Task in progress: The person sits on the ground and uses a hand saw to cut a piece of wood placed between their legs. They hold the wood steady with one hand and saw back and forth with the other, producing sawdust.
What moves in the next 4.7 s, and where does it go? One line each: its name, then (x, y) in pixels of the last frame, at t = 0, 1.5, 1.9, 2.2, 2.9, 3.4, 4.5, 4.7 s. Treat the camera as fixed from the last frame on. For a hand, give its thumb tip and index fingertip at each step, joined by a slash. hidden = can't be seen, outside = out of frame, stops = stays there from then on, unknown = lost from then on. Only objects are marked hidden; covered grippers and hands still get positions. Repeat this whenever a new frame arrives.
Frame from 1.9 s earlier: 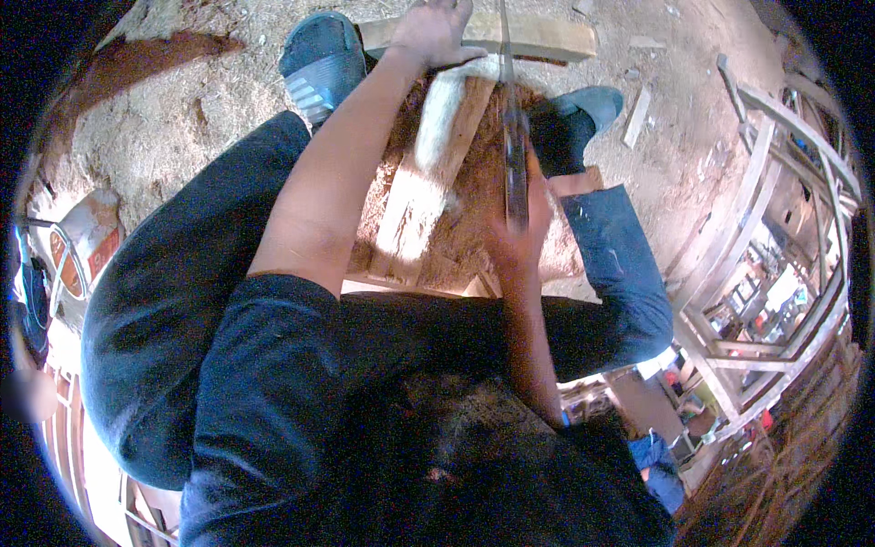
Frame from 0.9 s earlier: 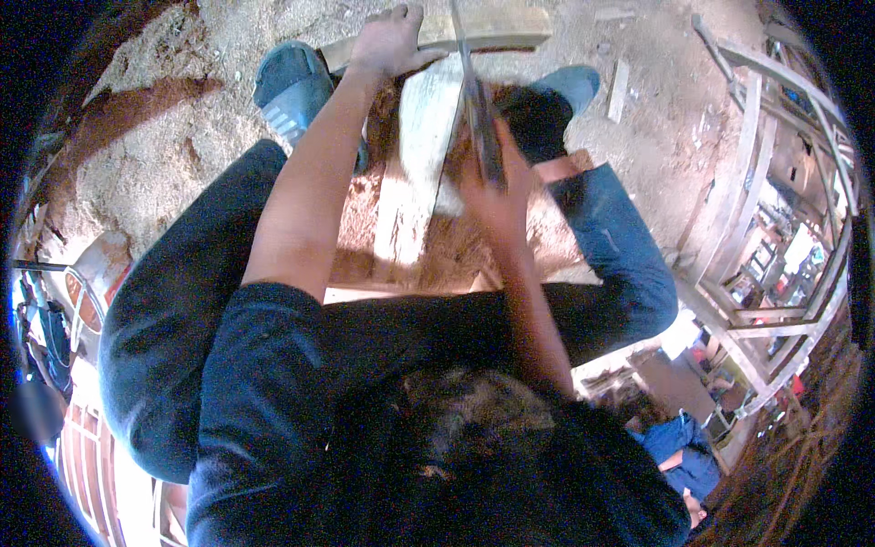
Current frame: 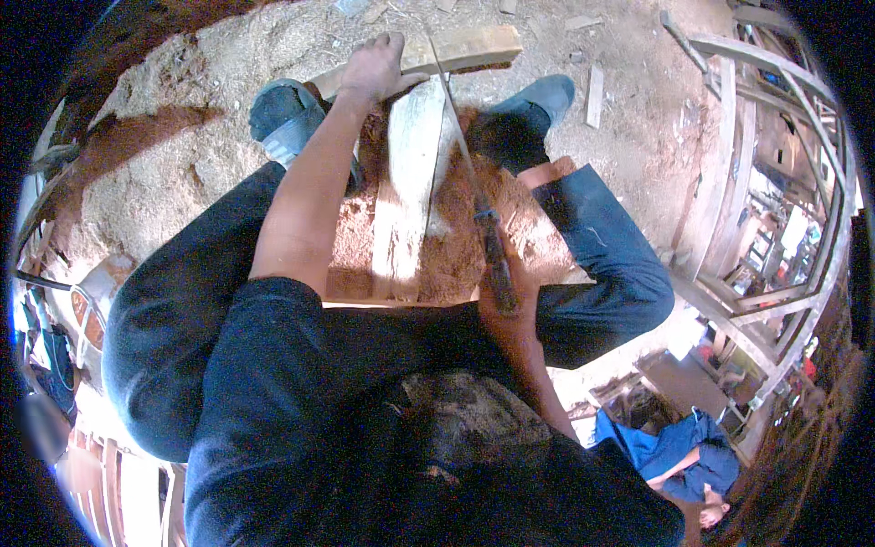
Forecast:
hand saw with dark and blue handle: (477, 191) (477, 220) (473, 218) (468, 186) (455, 110) (458, 113) (476, 153) (464, 131)
right hand: (483, 252)/(494, 211) (482, 275)/(492, 234) (480, 265)/(490, 226) (475, 259)/(486, 212) (455, 173)/(463, 137) (462, 162)/(474, 127) (480, 215)/(489, 181) (467, 192)/(476, 159)

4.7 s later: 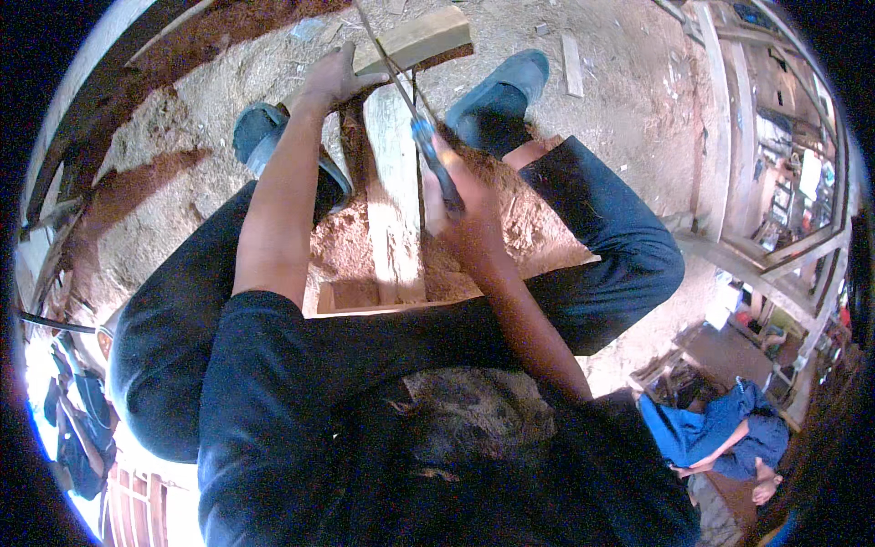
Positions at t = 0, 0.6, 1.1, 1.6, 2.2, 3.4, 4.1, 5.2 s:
hand saw with dark and blue handle: (418, 120) (450, 162) (463, 219) (452, 201) (443, 181) (436, 172) (409, 121) (408, 127)
curved piece of wood: (377, 56) (376, 70) (379, 77) (377, 80) (369, 60) stops
left hand: (387, 81)/(348, 49) (379, 90)/(354, 73) (395, 102)/(353, 74) (395, 102)/(350, 74) (387, 81)/(340, 60) (375, 83)/(327, 68) stops
right hand: (436, 181)/(438, 145) (476, 241)/(483, 200) (497, 315)/(510, 266) (478, 283)/(487, 238) (469, 259)/(475, 216) (447, 229)/(455, 194) (409, 175)/(422, 137) (415, 191)/(427, 157)

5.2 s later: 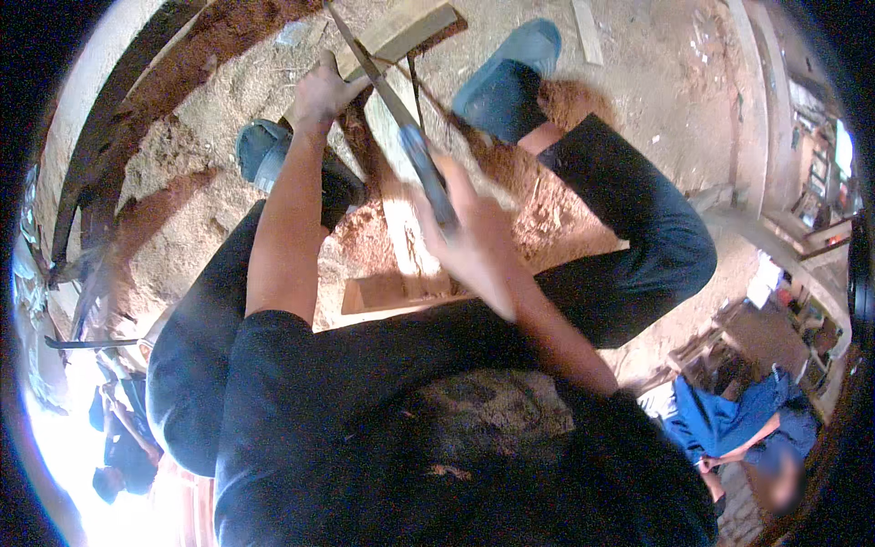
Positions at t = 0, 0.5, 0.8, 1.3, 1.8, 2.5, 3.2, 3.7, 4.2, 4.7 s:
hand saw with dark and blue handle: (406, 126) (458, 191) (451, 175) (451, 165) (408, 102) (400, 103) (423, 135) (397, 88) (453, 163) (420, 148)
left hand: (377, 76)/(327, 64) (387, 73)/(338, 57) (388, 75)/(344, 56) (386, 70)/(344, 50) (384, 76)/(341, 56) (382, 76)/(334, 56) (380, 76)/(334, 59) (383, 72)/(333, 53) (374, 73)/(328, 54) (374, 77)/(325, 57)
right hand: (420, 194)/(430, 156) (477, 260)/(488, 221) (481, 239)/(486, 207) (486, 225)/(490, 191) (439, 169)/(444, 132) (432, 179)/(435, 149) (440, 199)/(447, 165) (424, 151)/(428, 119) (464, 217)/(468, 186) (449, 204)/(450, 165)

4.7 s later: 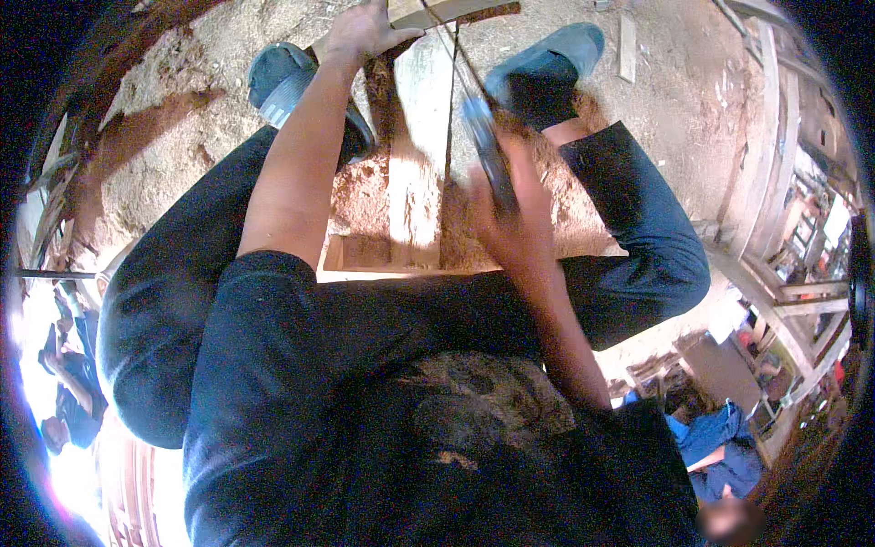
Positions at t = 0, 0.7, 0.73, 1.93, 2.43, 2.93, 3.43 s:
hand saw with dark and blue handle: (474, 107) (482, 120) (467, 100) (464, 61) (496, 145) (482, 99) (463, 64)
right hand: (488, 170)/(500, 132) (487, 164)/(496, 130) (481, 147)/(490, 114) (470, 132)/(485, 100) (497, 197)/(508, 167) (490, 159)/(502, 127) (467, 140)/(483, 106)

